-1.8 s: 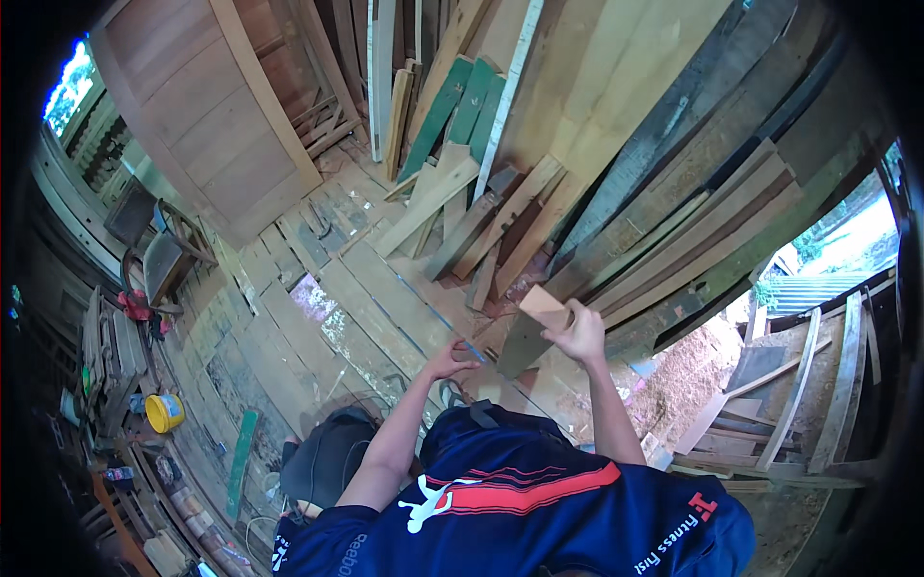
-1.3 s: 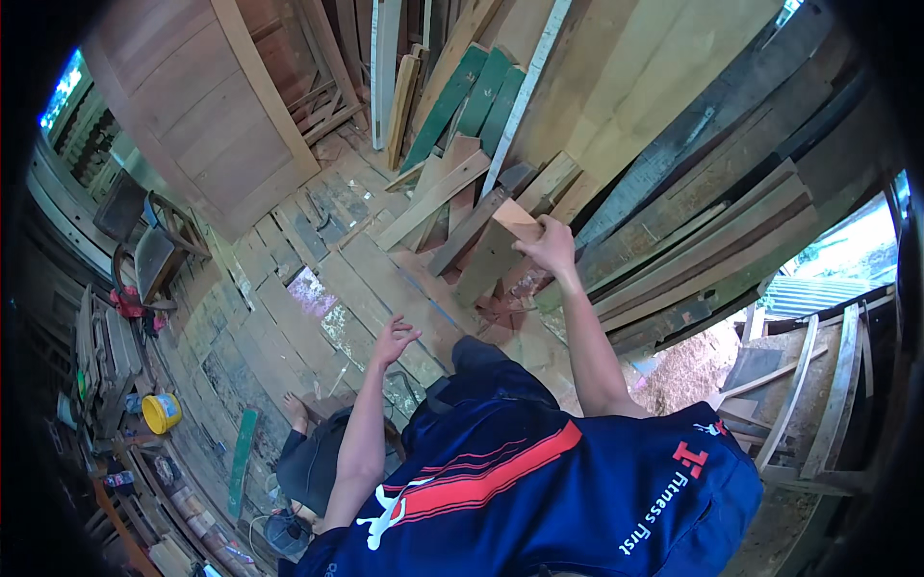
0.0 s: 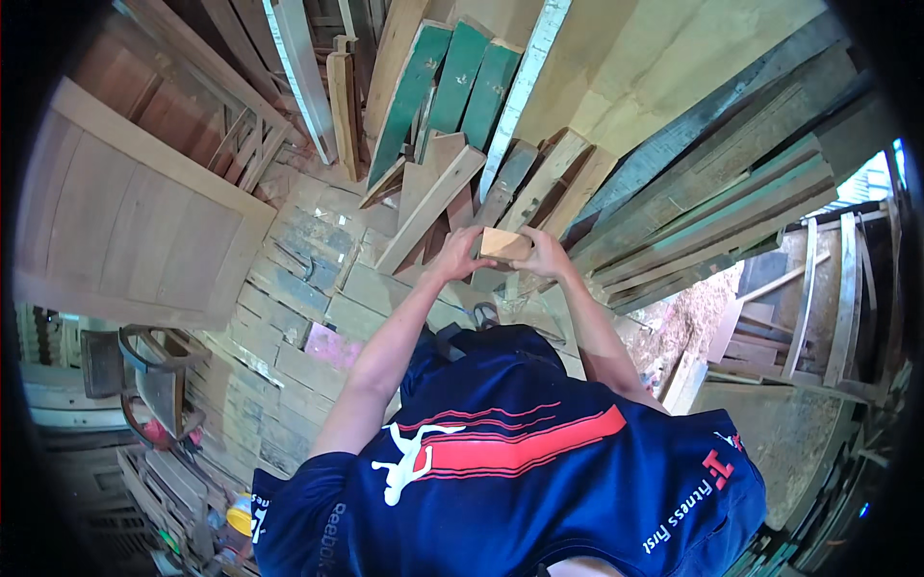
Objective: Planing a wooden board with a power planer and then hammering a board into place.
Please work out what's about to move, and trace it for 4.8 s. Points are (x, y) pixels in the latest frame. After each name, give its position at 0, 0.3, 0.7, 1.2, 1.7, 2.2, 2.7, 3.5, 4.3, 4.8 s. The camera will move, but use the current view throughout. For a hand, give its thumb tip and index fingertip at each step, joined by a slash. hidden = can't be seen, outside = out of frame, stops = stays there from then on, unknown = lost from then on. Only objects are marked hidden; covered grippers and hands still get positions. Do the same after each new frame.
pale planed wooden board: (500, 252) (483, 257) (465, 236) (450, 209) (454, 192) (461, 228) (453, 250) (462, 268) (442, 224) (462, 247)
left hand: (494, 267)/(482, 226) (473, 274)/(469, 229) (454, 251)/(455, 210) (439, 220)/(445, 183) (451, 206)/(441, 179) (447, 247)/(456, 205) (439, 256)/(467, 215) (447, 277)/(479, 241) (437, 211)/(439, 189) (461, 244)/(464, 214)
right hand: (515, 265)/(518, 236) (496, 277)/(507, 246) (481, 254)/(490, 220) (465, 225)/(474, 196) (466, 201)/(474, 179) (468, 226)/(504, 195) (465, 275)/(485, 217) (471, 288)/(487, 251) (469, 391)/(484, 390) (456, 383)/(467, 382)

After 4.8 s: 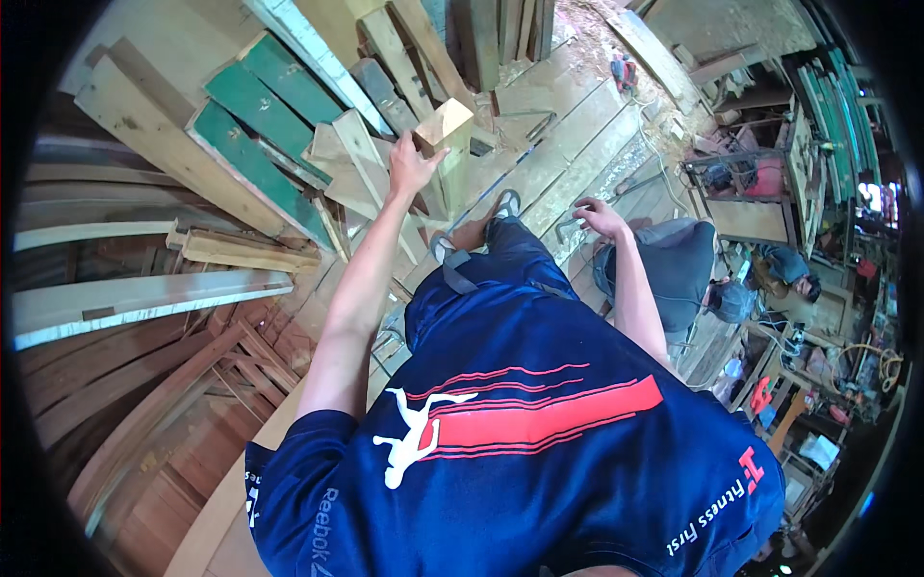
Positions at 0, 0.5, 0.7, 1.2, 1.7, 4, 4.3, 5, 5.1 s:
pale planed wooden board: (450, 151) (457, 140) (452, 141) (424, 161) (415, 152) (360, 127) stops
left hand: (447, 151)/(416, 138) (457, 139)/(427, 125) (449, 140)/(421, 125) (417, 166)/(389, 158) (409, 152)/(379, 145) (468, 209)/(459, 199) (459, 193)/(455, 190) (513, 177)/(510, 185) (517, 183)/(511, 190)
right hand: (577, 213)/(576, 205) (569, 236)/(569, 231) (566, 232)/(566, 228) (579, 233)/(578, 231) (593, 233)/(591, 232) (573, 288)/(569, 289) (560, 331)/(555, 333) (586, 326)/(578, 326) (573, 334)/(565, 334)

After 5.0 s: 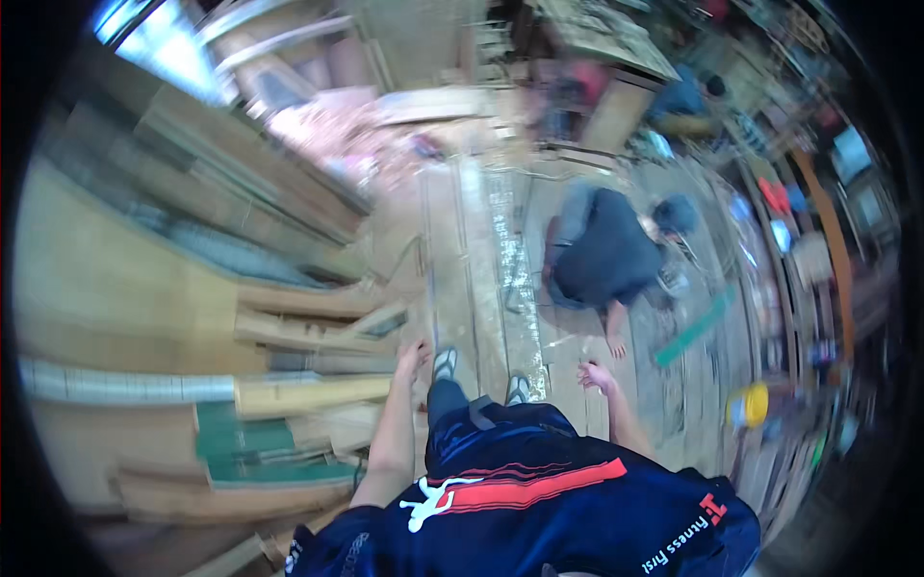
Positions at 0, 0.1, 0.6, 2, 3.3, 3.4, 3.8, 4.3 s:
left hand: (417, 341)/(423, 345) (424, 340)/(428, 347) (503, 369)/(497, 369) (862, 392)/(859, 410) (695, 371)/(685, 367) (692, 368)/(682, 362) (674, 350)/(667, 332) (665, 346)/(660, 324)
right hand: (580, 362)/(577, 366) (578, 378)/(575, 381) (504, 479)/(498, 477) (642, 476)/(632, 474) (749, 455)/(746, 456) (741, 473)/(737, 474) (727, 493)/(723, 494) (732, 459)/(729, 459)

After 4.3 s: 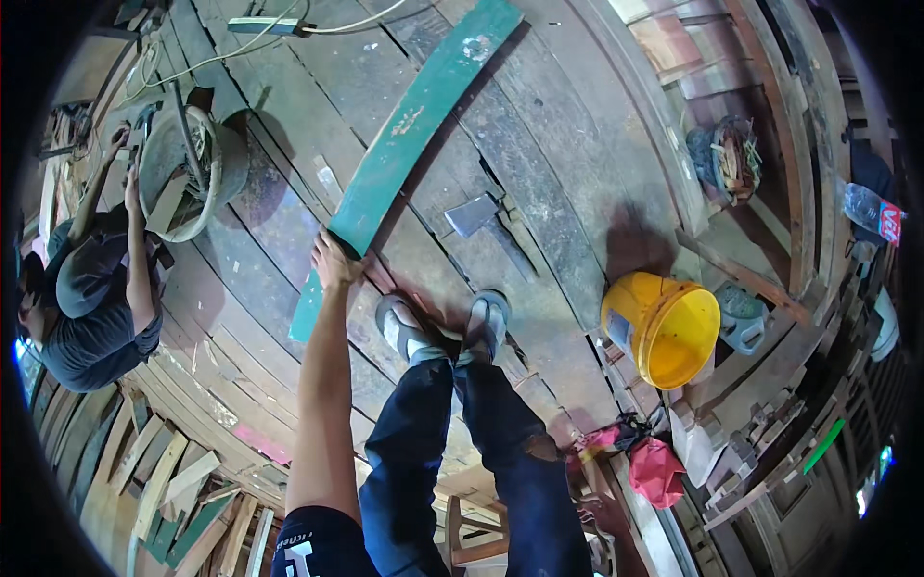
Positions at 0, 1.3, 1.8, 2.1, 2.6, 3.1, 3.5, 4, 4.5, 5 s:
green painted wooden board: (400, 149) (288, 574) (323, 543) outside outside outside outside outside outside outside
left hand: (365, 261)/(320, 230) (306, 543)/(265, 533) (320, 535)/(302, 529) (314, 525)/(300, 523) outside outside outside outside outside outside
right hand: (584, 508)/(583, 501) (624, 508)/(617, 503) outside outside outside outside outside (474, 525)/(488, 507) (598, 415)/(604, 403) (506, 277)/(518, 262)

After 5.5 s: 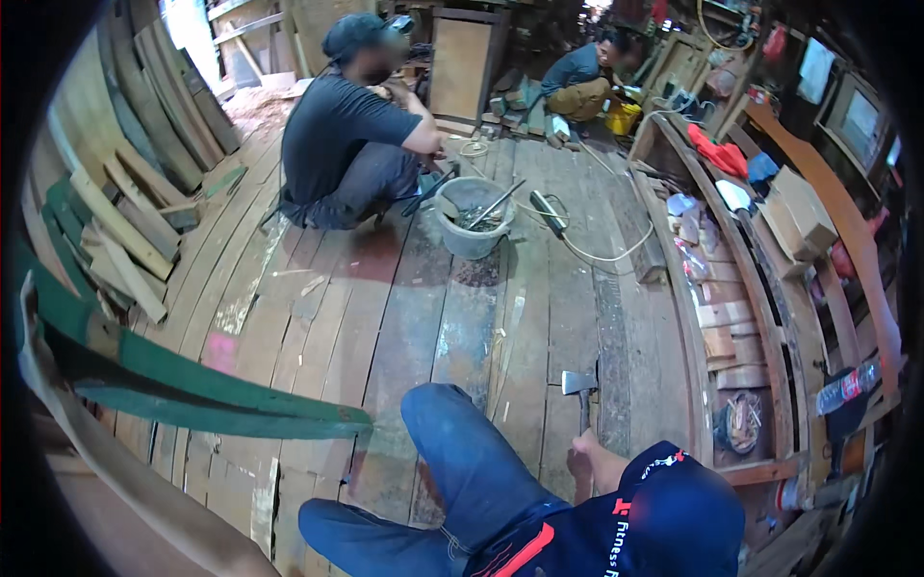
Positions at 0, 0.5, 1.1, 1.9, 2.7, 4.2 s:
green painted wooden board: (188, 387) (158, 382) (150, 387) (139, 358) (136, 405) (143, 383)
hatchet-style hammer with wooden handle: (582, 398) (580, 392) (582, 390) (553, 392) (504, 357) (179, 241)
right hand: (570, 440)/(582, 433) (564, 422)/(567, 426) (570, 397)/(569, 401) (555, 408)/(555, 411) (495, 354)/(506, 371) (111, 279)/(142, 341)

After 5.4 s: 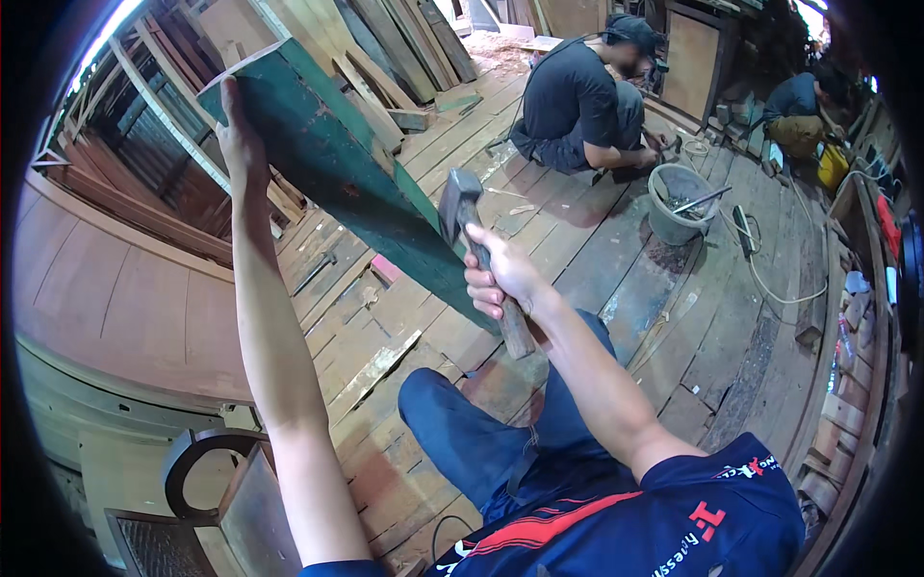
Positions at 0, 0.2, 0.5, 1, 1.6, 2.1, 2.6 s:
green painted wooden board: (354, 188) (349, 180) (349, 183) (368, 183) (374, 183) (373, 181) (398, 194)
hatchet-style hammer with wooden handle: (475, 238) (442, 174) (461, 224) (502, 264) (516, 308) (496, 277) (510, 273)
left hand: (226, 85)/(256, 89) (215, 87)/(251, 85) (219, 88)/(247, 85) (226, 69)/(257, 60) (241, 60)/(268, 59) (243, 55)/(270, 50) (258, 42)/(270, 33)
right hand: (472, 223)/(477, 262) (437, 156)/(441, 204) (459, 213)/(464, 257) (501, 254)/(504, 287) (503, 316)/(515, 327) (488, 296)/(498, 305) (500, 293)/(516, 306)

